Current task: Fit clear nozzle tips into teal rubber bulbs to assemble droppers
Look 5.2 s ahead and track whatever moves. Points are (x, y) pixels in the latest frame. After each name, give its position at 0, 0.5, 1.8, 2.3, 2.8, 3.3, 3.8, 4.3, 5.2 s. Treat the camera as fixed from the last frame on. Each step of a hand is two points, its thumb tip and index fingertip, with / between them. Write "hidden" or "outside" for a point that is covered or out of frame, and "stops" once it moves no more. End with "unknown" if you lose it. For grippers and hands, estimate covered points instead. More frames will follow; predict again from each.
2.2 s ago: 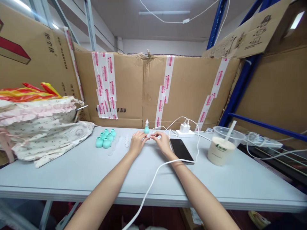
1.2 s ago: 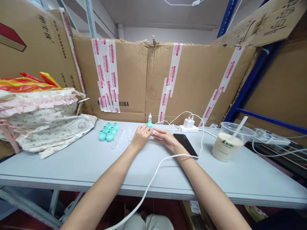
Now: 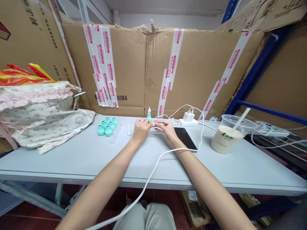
small white plastic insert: (153, 123) (153, 125) (154, 125) (155, 127) (155, 129) (154, 130) (154, 120) (156, 122) (158, 129)
left hand: (151, 125)/(152, 124) (152, 126)/(152, 125) (153, 126)/(152, 126) (153, 128)/(153, 127) (153, 129)/(153, 129) (153, 130)/(153, 131) (153, 122)/(153, 116) (153, 124)/(156, 117) (147, 120)/(142, 113)
right hand: (156, 123)/(156, 122) (156, 125)/(156, 124) (155, 126)/(156, 124) (156, 129)/(156, 125) (156, 130)/(156, 127) (157, 133)/(157, 128) (163, 120)/(163, 117) (157, 123)/(152, 122) (159, 131)/(157, 130)

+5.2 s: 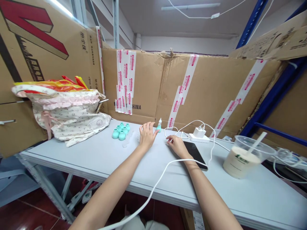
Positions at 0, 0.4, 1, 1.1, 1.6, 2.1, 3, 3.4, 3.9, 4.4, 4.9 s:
clear plastic nozzle: (125, 144) (125, 144) (125, 144) (125, 144) (124, 142) (132, 140) (159, 134) (158, 135) (159, 134) stops
small clear soft tip: hidden hidden hidden hidden hidden (149, 130) (163, 133) stops
left hand: (159, 130)/(155, 123) (158, 133)/(158, 126) (125, 137)/(123, 134) (127, 140)/(125, 139) (125, 143)/(125, 142) (132, 141)/(134, 139) (160, 134)/(162, 132) (161, 134)/(162, 132) (161, 132)/(162, 131) stops
right hand: (168, 142)/(167, 141) (171, 137)/(167, 135) (138, 136)/(138, 137) (134, 137)/(134, 137) (133, 137)/(133, 139) (150, 130)/(149, 130) (163, 134)/(161, 132) (163, 135)/(160, 133) (162, 134)/(160, 132) stops

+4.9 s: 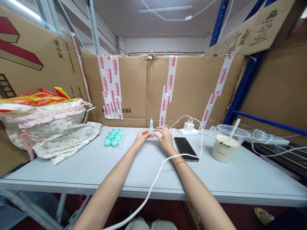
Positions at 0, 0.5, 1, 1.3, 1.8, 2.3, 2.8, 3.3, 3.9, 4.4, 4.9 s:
clear plastic nozzle: (152, 134) (152, 135) (152, 135) (151, 133) (150, 134) (150, 134) (144, 135) (150, 135) (147, 132) (145, 131) (151, 135)
left hand: (151, 132)/(152, 131) (152, 133)/(154, 134) (151, 134)/(152, 135) (151, 131)/(153, 133) (150, 131)/(151, 134) (150, 131)/(151, 134) (148, 129)/(146, 133) (153, 132)/(152, 136) (150, 130)/(148, 132) (149, 130)/(147, 128) (153, 137)/(152, 134)
right hand: (154, 133)/(153, 131) (154, 134)/(153, 132) (153, 135)/(152, 134) (154, 133)/(152, 132) (152, 135)/(152, 132) (153, 134)/(151, 132) (160, 136)/(161, 133) (157, 137)/(155, 135) (151, 138)/(149, 131) (153, 136)/(152, 131) (156, 132)/(157, 131)

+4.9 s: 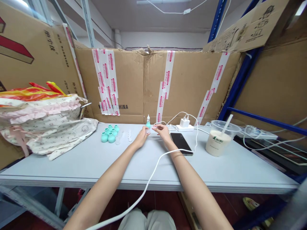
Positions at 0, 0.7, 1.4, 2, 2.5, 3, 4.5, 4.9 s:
clear plastic nozzle: (148, 130) (149, 130) (151, 132) (153, 135) (152, 127) (151, 131) (151, 129) (154, 132)
left hand: (149, 133)/(149, 130) (150, 131)/(151, 130) (151, 133)/(152, 133) (153, 137)/(153, 138) (150, 129)/(152, 128) (150, 132)/(151, 133) (151, 131)/(151, 133) (154, 132)/(155, 136)
right hand: (152, 128)/(153, 127) (152, 127)/(153, 128) (153, 132)/(156, 133) (154, 135)/(157, 137) (152, 128)/(152, 126) (153, 131)/(151, 136) (154, 127)/(151, 129) (154, 129)/(153, 129)

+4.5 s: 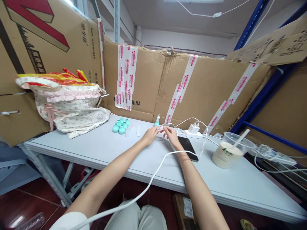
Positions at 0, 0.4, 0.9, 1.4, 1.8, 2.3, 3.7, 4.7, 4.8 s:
clear plastic nozzle: (161, 128) (163, 131) (164, 129) (163, 128) (164, 129) (164, 131) (169, 131) (166, 129) (164, 129)
teal rubber bulb: (116, 128) (116, 128) (116, 128) (116, 128) (116, 128) (116, 128) (116, 128) (160, 130) (158, 130)
left hand: (160, 130)/(160, 132) (164, 132)/(163, 136) (165, 130)/(164, 134) (162, 131)/(162, 128) (162, 128)/(165, 133) (163, 130)/(165, 134) (116, 123)/(112, 118) (166, 132)/(164, 131) (164, 132)/(162, 132)
right hand: (164, 127)/(161, 128) (164, 129)/(162, 129) (165, 128)/(163, 127) (167, 126)/(164, 126) (167, 127)/(165, 126) (166, 130)/(165, 128) (170, 125)/(169, 124) (169, 127)/(169, 126) (166, 128)/(166, 127)

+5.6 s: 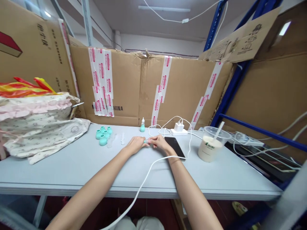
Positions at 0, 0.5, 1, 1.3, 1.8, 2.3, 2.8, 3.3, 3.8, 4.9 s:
clear plastic nozzle: (148, 141) (148, 136) (148, 141) (146, 141) (147, 140) (147, 139) (148, 139) (148, 134) (144, 128) (148, 129)
teal rubber bulb: (144, 141) (144, 137) (144, 140) (144, 140) (144, 142) (144, 140) (145, 139) (144, 137) (145, 134) (146, 136)
left hand: (150, 145)/(145, 142) (150, 140)/(148, 131) (149, 143)/(143, 144) (149, 144)/(143, 143) (150, 145)/(143, 143) (149, 143)/(144, 144) (150, 142)/(146, 142) (150, 138)/(147, 138) (141, 126)/(145, 129) (133, 124)/(138, 127)
right hand: (148, 141)/(148, 142) (149, 137)/(148, 137) (148, 141)/(146, 142) (147, 141)/(146, 142) (145, 143)/(144, 142) (147, 141)/(149, 138) (147, 141)/(149, 138) (148, 135)/(149, 133) (142, 138)/(141, 132) (145, 138)/(147, 134)

